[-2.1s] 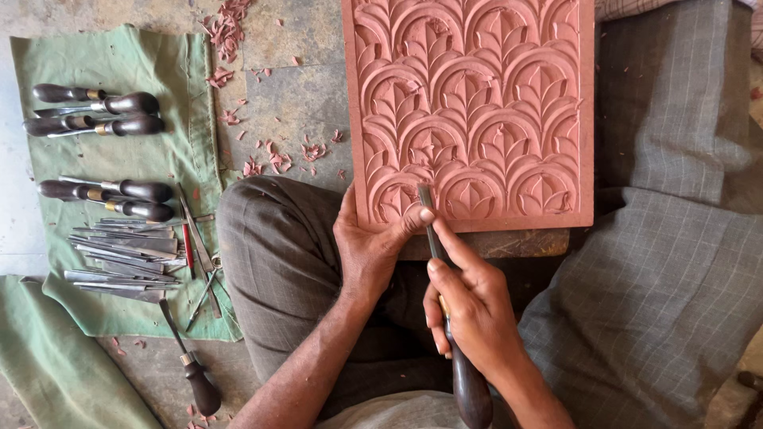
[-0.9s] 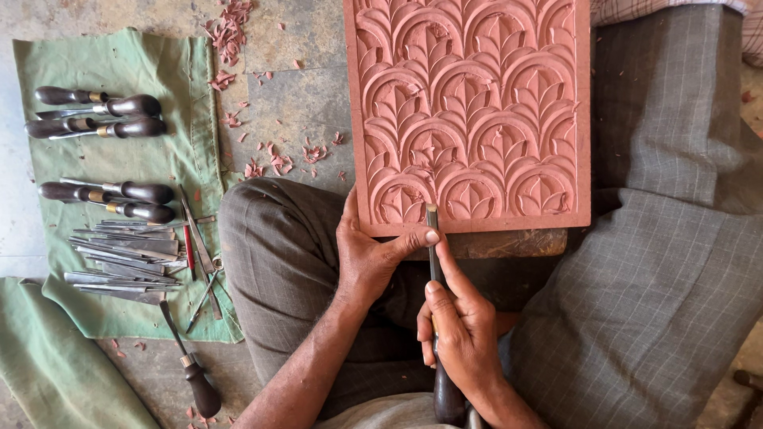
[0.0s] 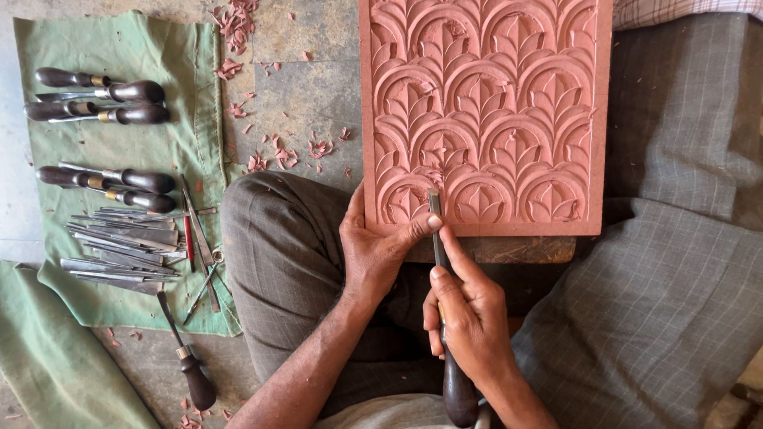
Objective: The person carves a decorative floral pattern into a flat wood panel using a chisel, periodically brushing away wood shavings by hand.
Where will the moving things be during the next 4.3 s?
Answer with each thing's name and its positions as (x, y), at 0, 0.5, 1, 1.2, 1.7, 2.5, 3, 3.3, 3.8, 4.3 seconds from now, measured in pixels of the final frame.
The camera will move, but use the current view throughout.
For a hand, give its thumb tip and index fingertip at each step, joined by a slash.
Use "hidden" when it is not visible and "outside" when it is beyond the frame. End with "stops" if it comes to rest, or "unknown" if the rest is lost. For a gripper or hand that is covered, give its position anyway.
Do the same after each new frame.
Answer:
chisel with dark wooden handle and brass ferrule: (447, 307) (451, 312) (451, 309) (456, 315) (456, 312) (459, 312) (460, 311) (460, 311) (456, 304) (464, 314)
left hand: (436, 220)/(401, 169) (438, 224)/(402, 170) (430, 216)/(400, 171) (439, 227)/(399, 171) (437, 223)/(394, 171) (438, 224)/(394, 170) (436, 223)/(394, 171) (435, 220)/(392, 170) (422, 211)/(391, 171) (436, 222)/(395, 172)
right hand: (438, 277)/(443, 226) (441, 280)/(445, 229) (438, 275)/(437, 223) (446, 284)/(447, 232) (445, 279)/(445, 227) (448, 281)/(446, 229) (449, 278)/(445, 224) (446, 274)/(442, 222) (437, 266)/(430, 217) (450, 278)/(445, 226)

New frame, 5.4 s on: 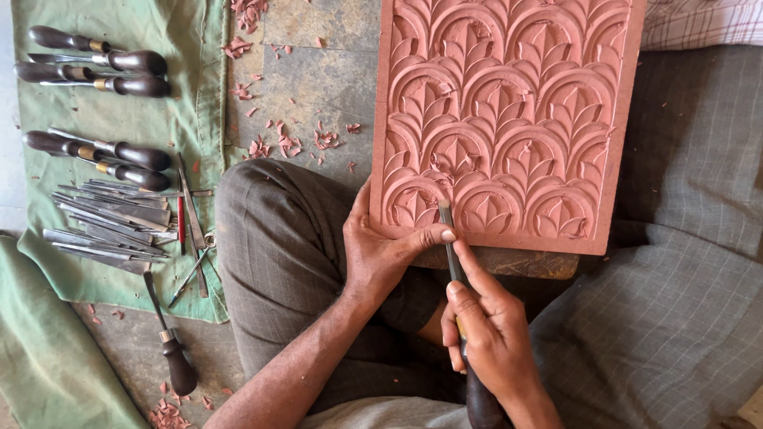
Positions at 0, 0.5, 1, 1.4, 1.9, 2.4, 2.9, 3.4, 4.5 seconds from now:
chisel with dark wooden handle and brass ferrule: (464, 321) (462, 317) (463, 318) (464, 317) (461, 310) (458, 304) (463, 317) stops
left hand: (449, 229)/(407, 165) (446, 225)/(406, 168) (446, 224)/(404, 168) (443, 223)/(403, 167) (438, 215)/(407, 169) (429, 205)/(402, 166) unknown
right hand: (453, 288)/(453, 236) (452, 284)/(453, 231) (453, 285)/(453, 232) (452, 283)/(452, 232) (447, 274)/(446, 222) (441, 267)/(437, 214) (450, 282)/(449, 227) (450, 280)/(450, 225) (449, 273)/(446, 220)

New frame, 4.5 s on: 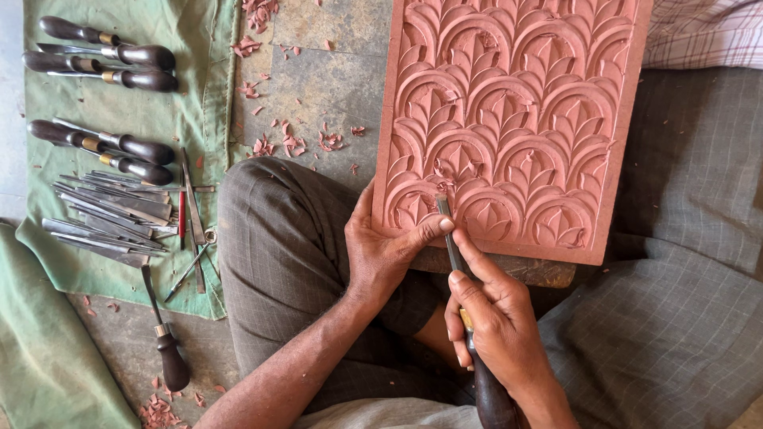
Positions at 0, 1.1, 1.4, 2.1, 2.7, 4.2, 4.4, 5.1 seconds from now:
chisel with dark wooden handle and brass ferrule: (469, 317) (504, 316) (473, 315) (472, 318) (474, 315) (476, 314) (475, 311) (472, 308)
left hand: (447, 222)/(411, 171) (432, 175)/(325, 111) (445, 228)/(400, 165) (453, 230)/(412, 168) (452, 226)/(413, 167) (444, 220)/(410, 166) (445, 218)/(409, 168) (436, 212)/(409, 165)
right hand: (455, 278)/(453, 225) (494, 288)/(498, 222) (464, 290)/(461, 238) (460, 290)/(458, 234) (463, 289)/(456, 236) (461, 278)/(451, 226) (461, 275)/(450, 223) (455, 268)/(443, 217)

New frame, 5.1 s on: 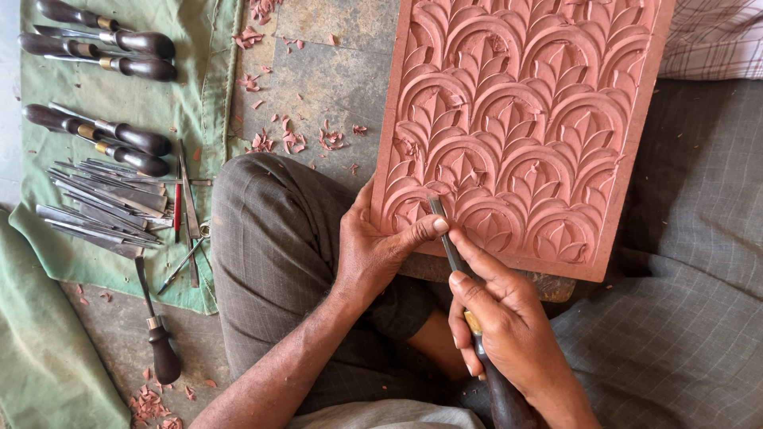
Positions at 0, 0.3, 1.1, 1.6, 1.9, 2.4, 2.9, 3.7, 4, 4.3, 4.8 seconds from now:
left hand: (440, 220)/(415, 169) (435, 217)/(410, 167) (401, 160)/(337, 118) (452, 234)/(415, 173) (450, 234)/(413, 176) (443, 225)/(416, 175) stops
right hand: (457, 277)/(446, 224) (449, 275)/(442, 219) (473, 295)/(476, 239) (458, 299)/(458, 243) (459, 298)/(457, 240) (452, 286)/(451, 230) (455, 289)/(454, 232) (451, 286)/(451, 227) (445, 280)/(442, 224) (450, 282)/(449, 224) (450, 283)/(449, 224)

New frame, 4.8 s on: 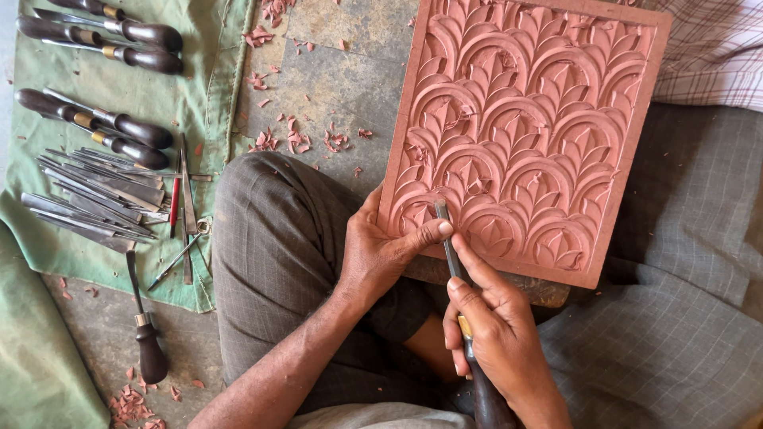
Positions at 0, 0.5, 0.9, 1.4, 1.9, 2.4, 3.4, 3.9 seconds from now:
left hand: (445, 227)/(422, 181) (440, 223)/(419, 177) (434, 218)/(418, 176) (396, 172)/(355, 147) (450, 231)/(423, 183) stops
right hand: (454, 284)/(452, 228) (451, 281)/(449, 224) (442, 278)/(445, 221) (465, 297)/(467, 241) (458, 294)/(456, 240) (453, 284)/(451, 231) (462, 288)/(453, 236) (466, 283)/(454, 235)

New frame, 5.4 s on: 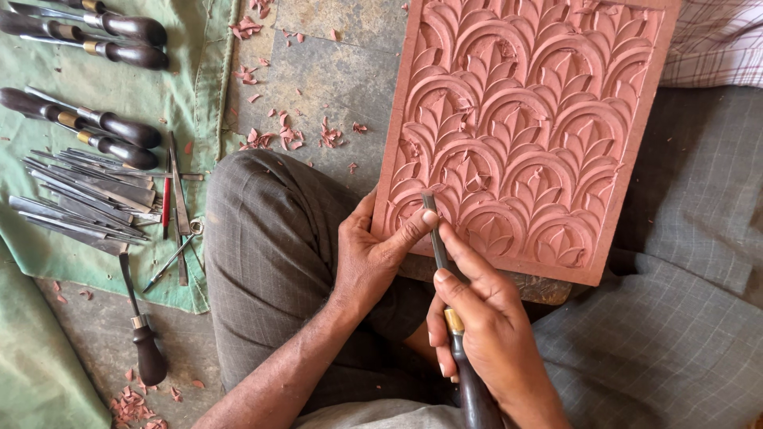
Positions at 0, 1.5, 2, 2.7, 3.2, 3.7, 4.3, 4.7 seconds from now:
chisel with dark wooden handle and brass ferrule: (454, 317) (467, 328) (464, 326) (460, 324) (460, 320) (458, 319) (466, 325) (457, 322)
left hand: (429, 216)/(416, 180) (443, 233)/(418, 187) (439, 228)/(417, 186) (436, 226)/(417, 186) (436, 226)/(416, 186) (433, 225)/(417, 187) (439, 229)/(419, 186) (421, 216)/(370, 165)
right hand: (441, 275)/(437, 219) (456, 293)/(452, 237) (452, 289)/(448, 233) (448, 287)/(446, 229) (447, 281)/(446, 226) (447, 281)/(445, 224) (453, 281)/(451, 230) (452, 285)/(453, 221)

